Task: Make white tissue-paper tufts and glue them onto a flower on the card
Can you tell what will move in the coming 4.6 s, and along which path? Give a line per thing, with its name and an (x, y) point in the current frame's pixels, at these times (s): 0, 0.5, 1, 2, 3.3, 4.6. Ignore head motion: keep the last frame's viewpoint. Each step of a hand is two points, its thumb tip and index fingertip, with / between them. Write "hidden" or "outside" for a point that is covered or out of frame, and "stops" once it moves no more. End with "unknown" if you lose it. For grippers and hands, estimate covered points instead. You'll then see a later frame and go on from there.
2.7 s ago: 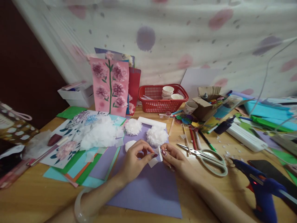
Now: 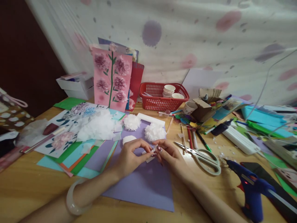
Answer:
left hand: (152, 152)/(149, 154) (154, 153)/(148, 157) (152, 154)/(150, 144) (148, 150)/(150, 138) (148, 149)/(150, 138) (145, 149)/(148, 140)
right hand: (157, 147)/(155, 144) (152, 152)/(157, 157) stops

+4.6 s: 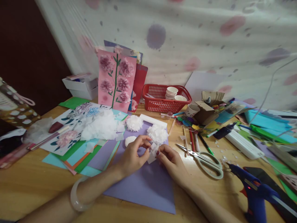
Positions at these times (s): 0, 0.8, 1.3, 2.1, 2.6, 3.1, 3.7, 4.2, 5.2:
left hand: (147, 150)/(151, 141) (154, 154)/(158, 150) (153, 149)/(154, 147) (149, 150)/(153, 142) (149, 151)/(153, 142) (150, 153)/(156, 144) (153, 150)/(155, 151) (151, 147)/(152, 150) (148, 145)/(149, 138)

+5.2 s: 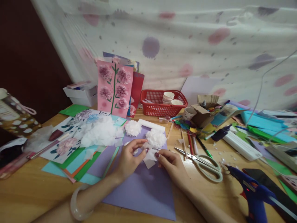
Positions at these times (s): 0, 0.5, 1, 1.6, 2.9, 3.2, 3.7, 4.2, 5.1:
left hand: (146, 150)/(147, 142) (129, 131)/(126, 127) (152, 156)/(154, 152) (148, 153)/(147, 153) (152, 159)/(149, 162) (153, 159)/(150, 163) (153, 158)/(148, 155) (151, 157)/(149, 159) (150, 156)/(152, 151)
right hand: (156, 154)/(158, 163) (158, 152)/(159, 159) (157, 152)/(158, 161) (157, 152)/(151, 159) (156, 154)/(156, 167) (157, 154)/(156, 167) (154, 156)/(154, 163) stops

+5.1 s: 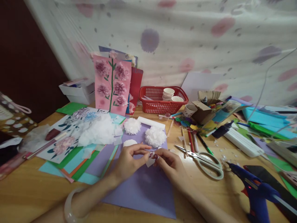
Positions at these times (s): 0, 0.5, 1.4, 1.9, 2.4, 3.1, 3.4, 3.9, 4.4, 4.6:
thin white tissue-paper piece: (152, 154) (152, 154) (151, 152) (152, 157) (152, 155) (153, 151) (145, 141) (98, 126) hidden hidden
small layered white tissue square: (150, 162) (150, 162) (150, 162) (150, 162) (150, 162) (150, 162) (150, 162) (150, 162) (158, 151) (159, 149)
left hand: (149, 154)/(152, 150) (148, 154)/(149, 144) (149, 156)/(146, 147) (148, 155)/(150, 158) (147, 151)/(145, 151) (149, 150)/(144, 144) (142, 141)/(137, 137) (104, 128)/(101, 121) (152, 156)/(149, 156) (150, 155)/(145, 155)
right hand: (155, 155)/(154, 163) (154, 155)/(152, 162) (156, 154)/(155, 160) (155, 156)/(154, 161) (158, 154)/(156, 159) (161, 149)/(159, 153) (161, 149)/(157, 153) (154, 155)/(152, 157) (162, 148)/(161, 151) (162, 146)/(164, 147)

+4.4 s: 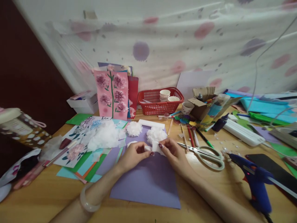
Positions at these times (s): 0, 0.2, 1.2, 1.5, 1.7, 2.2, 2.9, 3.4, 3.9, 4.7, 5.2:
small layered white tissue square: (156, 147) (157, 146) (151, 151) (149, 147) (150, 151) (152, 157) (152, 154) (152, 154) (152, 151) stops
left hand: (153, 153)/(150, 154) (151, 152)/(147, 153) (155, 156)/(148, 155) (152, 151)/(146, 154) (156, 157)/(148, 158) (159, 165)/(149, 164) (149, 155)/(154, 154) (148, 154)/(151, 156) (148, 155)/(150, 156) (155, 158)/(155, 148) (144, 144)/(145, 148)
right hand: (161, 144)/(161, 148) (161, 143)/(163, 145) (153, 150)/(157, 155) (162, 145)/(162, 149) (157, 154)/(157, 159) (154, 159)/(156, 167) (156, 156)/(156, 164) (156, 154)/(154, 161) (157, 155)/(154, 161) (157, 155)/(155, 160) (159, 153)/(160, 160)

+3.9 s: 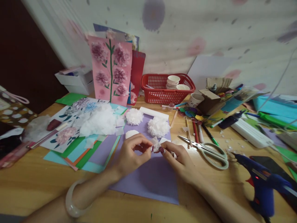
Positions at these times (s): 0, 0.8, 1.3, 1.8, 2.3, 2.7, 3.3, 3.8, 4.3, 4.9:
small layered white tissue square: (155, 145) (155, 146) (154, 144) (155, 146) (157, 147) (156, 145) (163, 139) (168, 135) (158, 144) (162, 139)
single translucent white tissue layer: hidden hidden hidden (144, 136) (144, 136) (144, 136) (145, 136) (146, 133) (154, 143) (99, 113)
left hand: (150, 149)/(153, 150) (158, 153)/(159, 142) (146, 136)/(147, 140) (141, 135)/(140, 133) (153, 149)/(159, 148) (151, 146)/(155, 147) (140, 133)/(142, 134) (143, 131)/(144, 132) (154, 142)/(155, 144) (96, 112)/(98, 109)
right hand: (161, 149)/(156, 155) (160, 150)/(157, 154) (163, 147)/(163, 155) unknown

